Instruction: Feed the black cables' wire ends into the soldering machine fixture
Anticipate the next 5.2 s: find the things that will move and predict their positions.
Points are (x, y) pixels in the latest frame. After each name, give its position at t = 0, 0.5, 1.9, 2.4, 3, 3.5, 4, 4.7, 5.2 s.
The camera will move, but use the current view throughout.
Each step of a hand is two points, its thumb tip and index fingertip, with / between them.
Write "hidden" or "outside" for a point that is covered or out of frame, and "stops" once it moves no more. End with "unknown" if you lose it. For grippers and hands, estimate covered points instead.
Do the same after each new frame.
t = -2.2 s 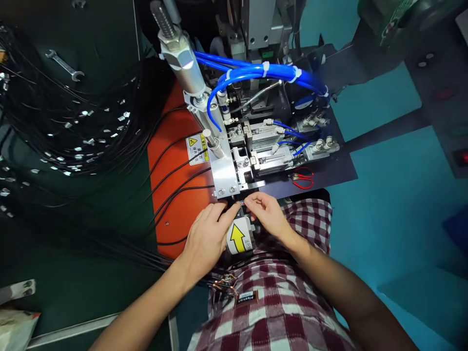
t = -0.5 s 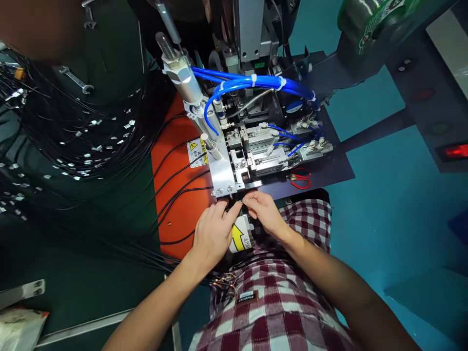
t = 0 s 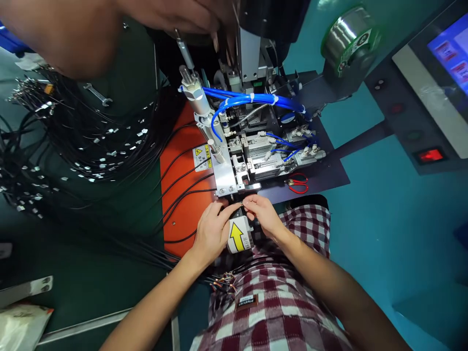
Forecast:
black cable with stripped wire ends: hidden hidden (161, 280) (162, 278) (162, 278) (162, 278) (164, 276) (153, 274) (160, 276)
left hand: (226, 215)/(238, 204) (228, 216)/(238, 204) (211, 284)/(218, 273) (226, 247)/(236, 242) (228, 249)/(237, 245) (227, 250)/(232, 251) (226, 246)/(229, 247) (213, 237)/(215, 238) (221, 262)/(223, 266)
right hand: (242, 201)/(245, 205) (242, 201)/(245, 205) (241, 262)/(240, 268) (239, 238)/(240, 241) (236, 236)/(237, 241) (241, 245)/(236, 244) (238, 257)/(228, 250) (215, 245)/(219, 252) (226, 268)/(227, 272)

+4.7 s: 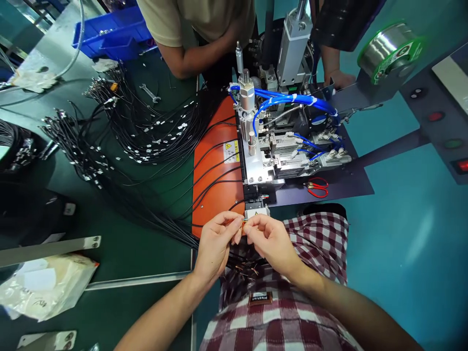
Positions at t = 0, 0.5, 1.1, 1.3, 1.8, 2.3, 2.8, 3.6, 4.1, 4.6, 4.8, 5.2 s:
black cable with stripped wire ends: (192, 241) (194, 245) (203, 225) (204, 224) (201, 222) (203, 188) (213, 181) stops
black cable with stripped wire ends: hidden hidden hidden hidden hidden (220, 238) (209, 247) (209, 251) (211, 243) stops
left hand: (242, 218)/(242, 221) (246, 244)/(246, 249) (246, 212)/(256, 199) (243, 210)/(253, 198) (230, 219)/(238, 202) (224, 189)/(235, 184) (237, 249)/(242, 247) (247, 247)/(249, 250) (252, 239)/(251, 242) (260, 216)/(256, 222) (258, 216)/(255, 221) (255, 216)/(253, 221)
right hand: (244, 226)/(246, 234) (249, 250)/(249, 254) (266, 194)/(266, 199) (266, 194)/(266, 199) (272, 194)/(268, 198) (303, 218)/(299, 219) (287, 231)/(286, 236) (245, 286)/(229, 272) (265, 228)/(268, 233) (268, 218)/(264, 226) (263, 218)/(264, 227) (255, 228)/(257, 234)

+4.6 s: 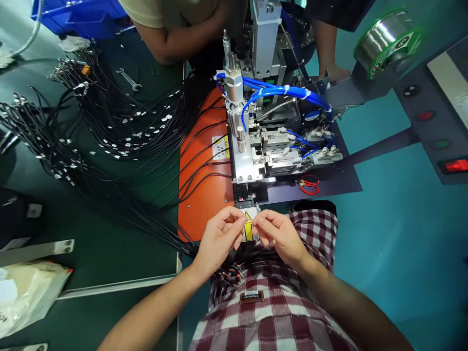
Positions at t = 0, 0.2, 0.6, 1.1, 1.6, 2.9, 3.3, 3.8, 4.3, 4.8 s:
right hand: (256, 219)/(253, 227) (252, 219)/(253, 228) (243, 230)/(245, 235) (242, 231)/(244, 234) (247, 221)/(250, 224) (244, 223)/(248, 226) stops

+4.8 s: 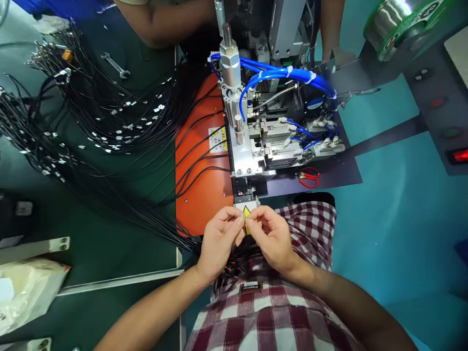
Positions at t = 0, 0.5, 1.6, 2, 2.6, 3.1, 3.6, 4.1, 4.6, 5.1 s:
black cable with stripped wire ends: (195, 240) (195, 240) (194, 229) (192, 223) stops
left hand: (244, 216)/(243, 218) (247, 216)/(244, 220) (241, 202)/(247, 198) (236, 197)/(248, 190) stops
right hand: (247, 219)/(249, 223) (250, 218)/(250, 220) (259, 193)/(262, 198) (256, 187)/(259, 192) stops

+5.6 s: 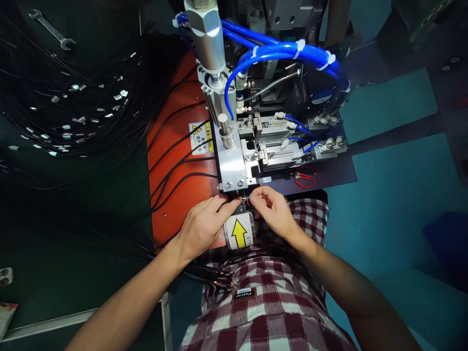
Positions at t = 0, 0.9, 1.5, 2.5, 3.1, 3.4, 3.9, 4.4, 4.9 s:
black cable with stripped wire ends: (170, 244) (171, 243) (170, 243) (171, 245) (171, 243) (172, 253) (173, 266) stops
left hand: (229, 211)/(239, 200) (228, 211)/(239, 200) (229, 211)/(239, 200) (228, 210)/(239, 199) (228, 211)/(239, 201) (240, 222)/(244, 207) (246, 229)/(241, 232) (247, 230)/(241, 234) (247, 233)/(240, 236)
right hand: (251, 196)/(251, 201) (250, 195)/(251, 201) (251, 195)/(252, 202) (252, 196)/(253, 202) (251, 197)/(252, 203) (249, 210)/(252, 217) (251, 231)/(253, 237) (252, 229)/(252, 233) (247, 233)/(249, 234)

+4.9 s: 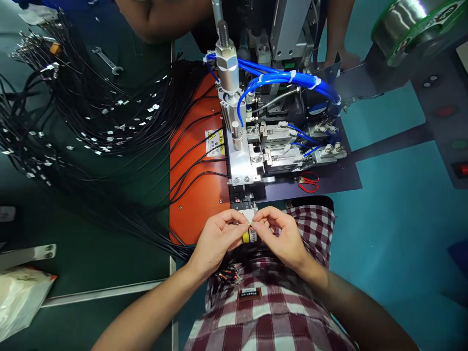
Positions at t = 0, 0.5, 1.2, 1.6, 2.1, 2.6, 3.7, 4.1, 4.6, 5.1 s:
black cable with stripped wire ends: (187, 246) (188, 245) (188, 244) (189, 244) (188, 245) (189, 245) (191, 248) (187, 237) (186, 228) (186, 228)
left hand: (251, 222)/(245, 227) (249, 221)/(245, 226) (249, 221)/(245, 226) (249, 222)/(245, 227) (250, 223)/(247, 229) (251, 224)/(247, 228) (250, 236)/(250, 240) (241, 207)/(247, 205) (239, 204)/(248, 197) (240, 203)/(247, 196)
right hand: (251, 224)/(253, 226) (250, 223)/(253, 227) (249, 223)/(253, 226) (251, 223)/(255, 229) (253, 222)/(251, 220) (254, 221)/(254, 227) (263, 236)/(264, 245) (256, 199)/(260, 205) (254, 192)/(256, 198) (254, 192)/(256, 199)

